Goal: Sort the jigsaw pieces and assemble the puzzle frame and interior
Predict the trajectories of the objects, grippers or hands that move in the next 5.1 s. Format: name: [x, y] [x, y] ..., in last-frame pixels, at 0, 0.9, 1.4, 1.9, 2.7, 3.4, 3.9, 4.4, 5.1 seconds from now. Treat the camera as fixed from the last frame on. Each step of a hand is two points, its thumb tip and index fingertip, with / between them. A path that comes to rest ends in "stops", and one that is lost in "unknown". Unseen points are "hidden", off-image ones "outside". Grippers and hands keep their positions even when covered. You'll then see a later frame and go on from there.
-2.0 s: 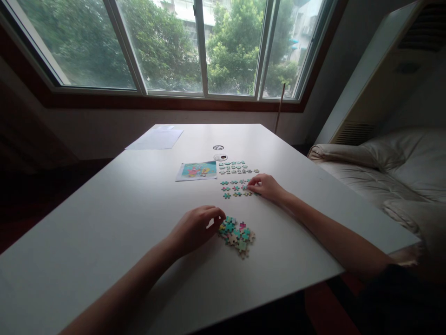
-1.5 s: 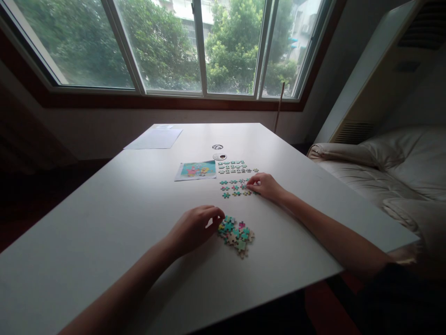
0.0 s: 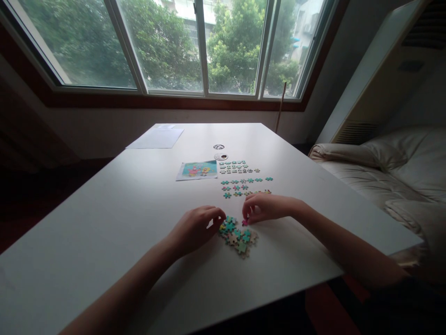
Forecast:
magenta jigsaw piece: [245, 222] [231, 217] [227, 207] [228, 207] [247, 175] [254, 187] stops
green jigsaw piece: hidden hidden hidden hidden hidden hidden [227, 212] [229, 215] [248, 180]
left hand: [219, 220]/[225, 222] [230, 219]/[228, 222] [226, 210]/[223, 216] [227, 210]/[224, 215] [230, 244]/[233, 238] [228, 234]/[230, 237] [226, 212]/[226, 217] [229, 213]/[227, 219] [223, 217]/[225, 223]
right hand: [249, 225]/[246, 222] [235, 219]/[235, 216] [235, 208]/[234, 206] [235, 207]/[234, 207] [256, 178]/[254, 177] [258, 185]/[258, 186] [253, 189]/[251, 189] [234, 214]/[234, 214] [255, 182]/[253, 181]

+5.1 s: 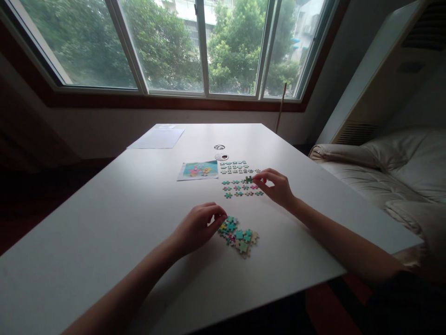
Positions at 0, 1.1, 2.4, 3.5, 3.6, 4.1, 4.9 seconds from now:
green jigsaw piece: [249, 180] [277, 192] stops
purple and pink jigsaw piece: hidden [231, 239] [222, 246] [230, 215] [230, 215] [246, 185] [264, 184]
left hand: [224, 217]/[226, 222] [222, 225]/[225, 226] [217, 249]/[221, 246] [233, 216]/[227, 217] [233, 216]/[227, 215] [217, 222]/[214, 223] [222, 232]/[217, 227]
right hand: [256, 182]/[254, 181] [280, 192]/[278, 190] [247, 222]/[247, 219] [234, 218]/[234, 216] [234, 218]/[235, 217] [252, 186]/[251, 187] [267, 185]/[268, 184]

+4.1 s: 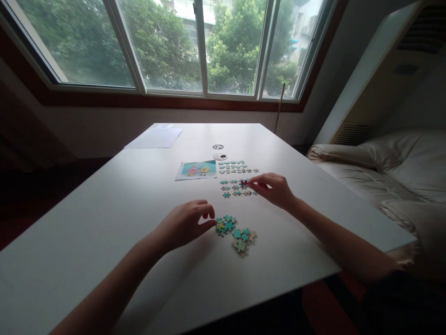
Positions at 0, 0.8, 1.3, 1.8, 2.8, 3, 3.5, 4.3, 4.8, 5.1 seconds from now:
purple and pink jigsaw piece: [244, 183] [262, 183] stops
yellow-green jigsaw piece: [220, 226] [220, 226] [221, 224] [221, 224] [227, 213] [228, 214] [238, 189] [252, 177] [283, 187] [285, 191]
left hand: [215, 221]/[212, 222] [220, 231]/[215, 226] [220, 229]/[218, 224] [218, 229]/[218, 224] [227, 214]/[221, 212] [227, 214]/[221, 212] [217, 223]/[218, 225] [218, 233]/[223, 234] [219, 234]/[218, 239] [218, 234]/[220, 232]
right hand: [250, 185]/[248, 185] [265, 184]/[265, 184] [264, 185]/[263, 184] [262, 184]/[262, 183] [232, 216]/[231, 214] [232, 215]/[231, 215] [245, 191]/[243, 191] [258, 179]/[257, 179] [286, 187]/[286, 186] [290, 190]/[290, 190]

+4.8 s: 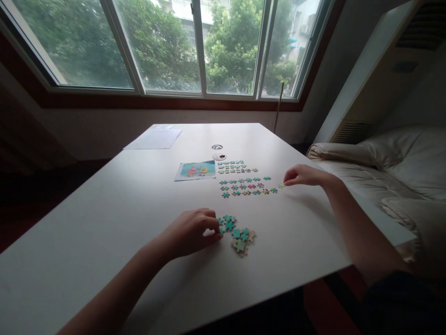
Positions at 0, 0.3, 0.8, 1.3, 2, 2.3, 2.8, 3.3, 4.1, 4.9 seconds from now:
teal jigsaw piece: [221, 231] [221, 231] [220, 232] [211, 239] [225, 211] [226, 213] [235, 192] [247, 178] [263, 168] [255, 162]
left hand: [218, 235]/[217, 240] [218, 235]/[220, 233] [216, 237]/[219, 234] [205, 242]/[209, 237] [225, 211]/[223, 209] [227, 213]/[225, 212] [221, 208]/[219, 206] [215, 211]/[215, 211] stops
right hand: [286, 187]/[285, 186] [289, 190]/[289, 189] [281, 191]/[282, 190] [276, 184]/[276, 184] [233, 213]/[232, 210] [231, 214]/[231, 214] [243, 194]/[241, 195] [254, 180]/[252, 180] [266, 168]/[266, 169] [257, 163]/[253, 161]

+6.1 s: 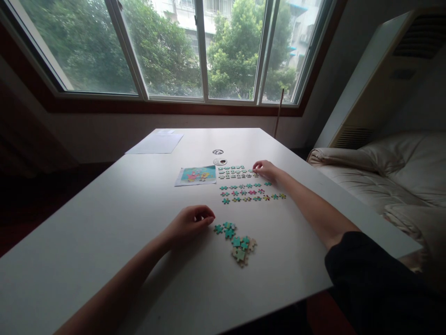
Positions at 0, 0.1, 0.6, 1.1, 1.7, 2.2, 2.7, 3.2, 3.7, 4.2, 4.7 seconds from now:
pale green jigsaw piece: hidden hidden [232, 226] [231, 225] [229, 222] [227, 213] [230, 211] [243, 193] [248, 181] [257, 170] [256, 171]
teal edge jigsaw piece: hidden hidden hidden hidden hidden hidden [228, 223] [228, 223] [223, 214] [217, 215] [218, 214]
left hand: [214, 218]/[214, 221] [214, 218]/[213, 221] [215, 224]/[219, 222] [220, 231]/[225, 231] [228, 228]/[227, 232] [227, 218]/[224, 224] [226, 218]/[226, 221] [217, 226]/[225, 226] [209, 221]/[221, 219] [205, 220]/[214, 219] [205, 221]/[215, 219]
right hand: [253, 171]/[253, 170] [254, 172]/[254, 171] [244, 203]/[243, 204] [233, 230]/[233, 224] [231, 224]/[228, 221] [230, 223]/[232, 210] [233, 218]/[234, 209] [246, 199]/[247, 191] [251, 187]/[251, 180] [257, 172]/[258, 169] [258, 174]/[257, 170]

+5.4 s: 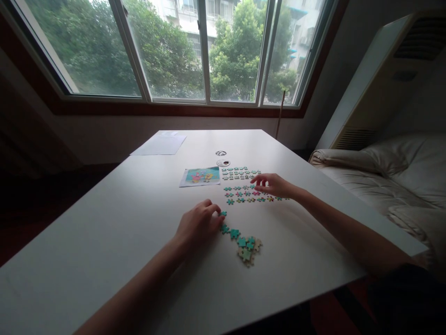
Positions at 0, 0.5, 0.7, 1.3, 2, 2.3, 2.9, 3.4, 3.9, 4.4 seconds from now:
teal edge jigsaw piece: [224, 214] [222, 220] [220, 219] [234, 219] [235, 217] [237, 217] [250, 194] [248, 192] [254, 165] [251, 168]
left hand: [221, 217]/[220, 215] [219, 221]/[221, 219] [216, 220]/[221, 218] [231, 220]/[234, 220] [233, 216]/[231, 219] [234, 217]/[232, 221] [222, 221]/[224, 221] [224, 230]/[230, 227] [221, 231]/[226, 228] [218, 231]/[225, 227]
right hand: [256, 189]/[252, 185] [248, 214]/[242, 212] [246, 219]/[241, 220] [241, 225]/[235, 221] [242, 218]/[242, 217] [243, 219]/[242, 218] [256, 196]/[256, 195] [256, 193]/[254, 193] [257, 165]/[257, 165] [255, 168]/[255, 167]

